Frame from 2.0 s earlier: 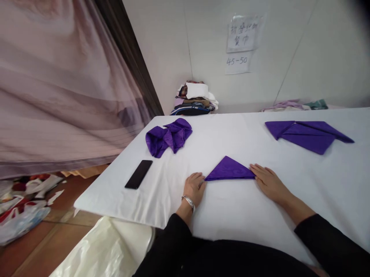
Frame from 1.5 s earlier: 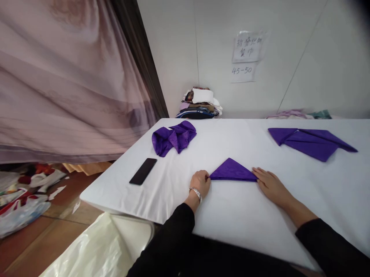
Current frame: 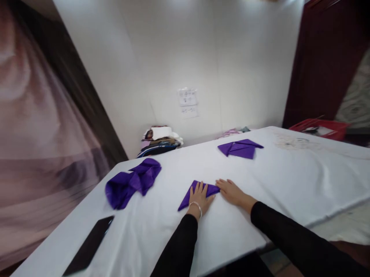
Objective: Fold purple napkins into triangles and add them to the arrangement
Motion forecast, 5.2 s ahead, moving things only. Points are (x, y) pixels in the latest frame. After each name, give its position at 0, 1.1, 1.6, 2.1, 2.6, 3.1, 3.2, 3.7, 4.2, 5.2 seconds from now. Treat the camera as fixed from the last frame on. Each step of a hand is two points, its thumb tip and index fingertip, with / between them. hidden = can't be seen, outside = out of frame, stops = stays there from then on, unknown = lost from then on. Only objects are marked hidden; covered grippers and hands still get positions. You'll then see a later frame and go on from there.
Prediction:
purple cloth napkin: (198, 192) (201, 191) (201, 191) (201, 191) (201, 191) (201, 191) (201, 191) (201, 191) (196, 194) (214, 208)
left hand: (214, 194)/(208, 184) (205, 202)/(198, 188) (188, 217)/(182, 202) (212, 198)/(204, 185) (208, 200)/(206, 187) (204, 202)/(196, 189) (200, 205)/(192, 192) (191, 194)/(189, 195) (193, 192)/(193, 193) (204, 185)/(207, 190)
right hand: (222, 190)/(215, 185) (205, 199)/(202, 184) (214, 199)/(210, 183) unknown

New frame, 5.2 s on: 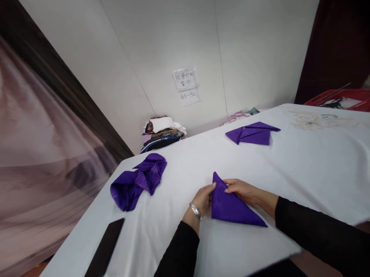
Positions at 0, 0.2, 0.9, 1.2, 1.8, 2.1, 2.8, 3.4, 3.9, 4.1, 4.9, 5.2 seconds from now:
purple cloth napkin: (230, 206) (231, 208) (217, 184) (232, 174) (273, 156) (278, 143) (277, 141) (277, 140) (277, 134) (278, 134) (280, 140) (280, 140)
left hand: (216, 183)/(220, 187) (221, 184)/(221, 184) (205, 178)/(207, 176) (217, 179)/(214, 178) (258, 163)/(255, 162) (260, 165)/(262, 164) (261, 164)/(263, 165) (261, 165)/(263, 166) (260, 165)/(263, 166) (255, 172)/(256, 172) (156, 187)/(147, 188) (152, 192)/(150, 192)
right hand: (226, 194)/(217, 186) (227, 194)/(216, 182) (225, 182)/(219, 175) (239, 166)/(233, 162) (279, 153)/(272, 147) (283, 140)/(279, 137) (282, 134)/(281, 133) (282, 133)/(280, 132) (270, 139)/(269, 137) (266, 143)/(265, 139) (240, 182)/(232, 177) (214, 211)/(204, 209)

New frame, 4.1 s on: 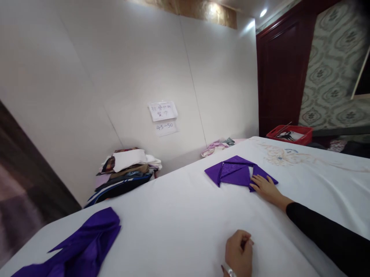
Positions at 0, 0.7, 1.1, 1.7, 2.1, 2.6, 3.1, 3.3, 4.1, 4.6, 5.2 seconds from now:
purple cloth napkin: (261, 175) (264, 189) stops
purple cloth napkin: (87, 258) (87, 258) outside outside outside outside outside outside outside outside outside
left hand: (248, 240)/(250, 239) outside outside outside outside outside outside outside outside outside outside
right hand: (251, 186)/(248, 179) (232, 274)/(220, 262) outside outside outside outside outside outside/(185, 260) outside/(186, 262) outside/(189, 276) outside

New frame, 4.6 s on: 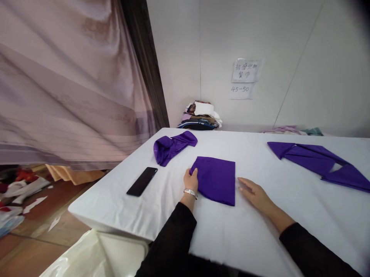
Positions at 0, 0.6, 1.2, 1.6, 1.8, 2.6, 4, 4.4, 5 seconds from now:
purple cloth napkin: (215, 179) (214, 180) (216, 179) (213, 177) (216, 176) (246, 180) (241, 179) (245, 184) (241, 182)
left hand: (195, 168)/(196, 170) (193, 178)/(192, 180) (209, 174)/(207, 180) (241, 198)/(241, 200) (227, 186)/(230, 185) (228, 195)/(224, 185) (204, 183)/(209, 181) (197, 182)/(203, 180) (208, 184)/(208, 180)
right hand: (240, 188)/(237, 178) (230, 199)/(229, 202) (234, 199)/(230, 184) (231, 196)/(228, 179) (242, 183)/(238, 176) unknown

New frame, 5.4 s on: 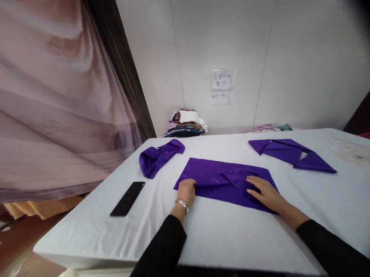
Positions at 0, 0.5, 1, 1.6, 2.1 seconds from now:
left hand: (191, 186)/(198, 183) (189, 185)/(195, 182) (182, 187)/(189, 184) (178, 185)/(183, 182) (187, 154)/(188, 153)
right hand: (249, 191)/(245, 181) (263, 187)/(254, 184) (280, 209)/(266, 198) (279, 208)/(271, 201) (275, 158)/(272, 156)

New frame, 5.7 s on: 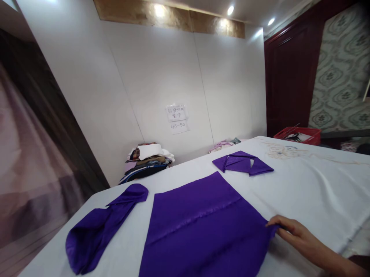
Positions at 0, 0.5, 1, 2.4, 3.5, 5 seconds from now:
purple cloth napkin: (202, 227) (203, 232) (209, 248) (204, 231) (211, 226) (217, 224)
right hand: (275, 229)/(268, 230) (278, 232)/(273, 236) (264, 203)/(266, 210) (233, 188)/(230, 182) (233, 189)/(231, 183) (235, 189)/(235, 183)

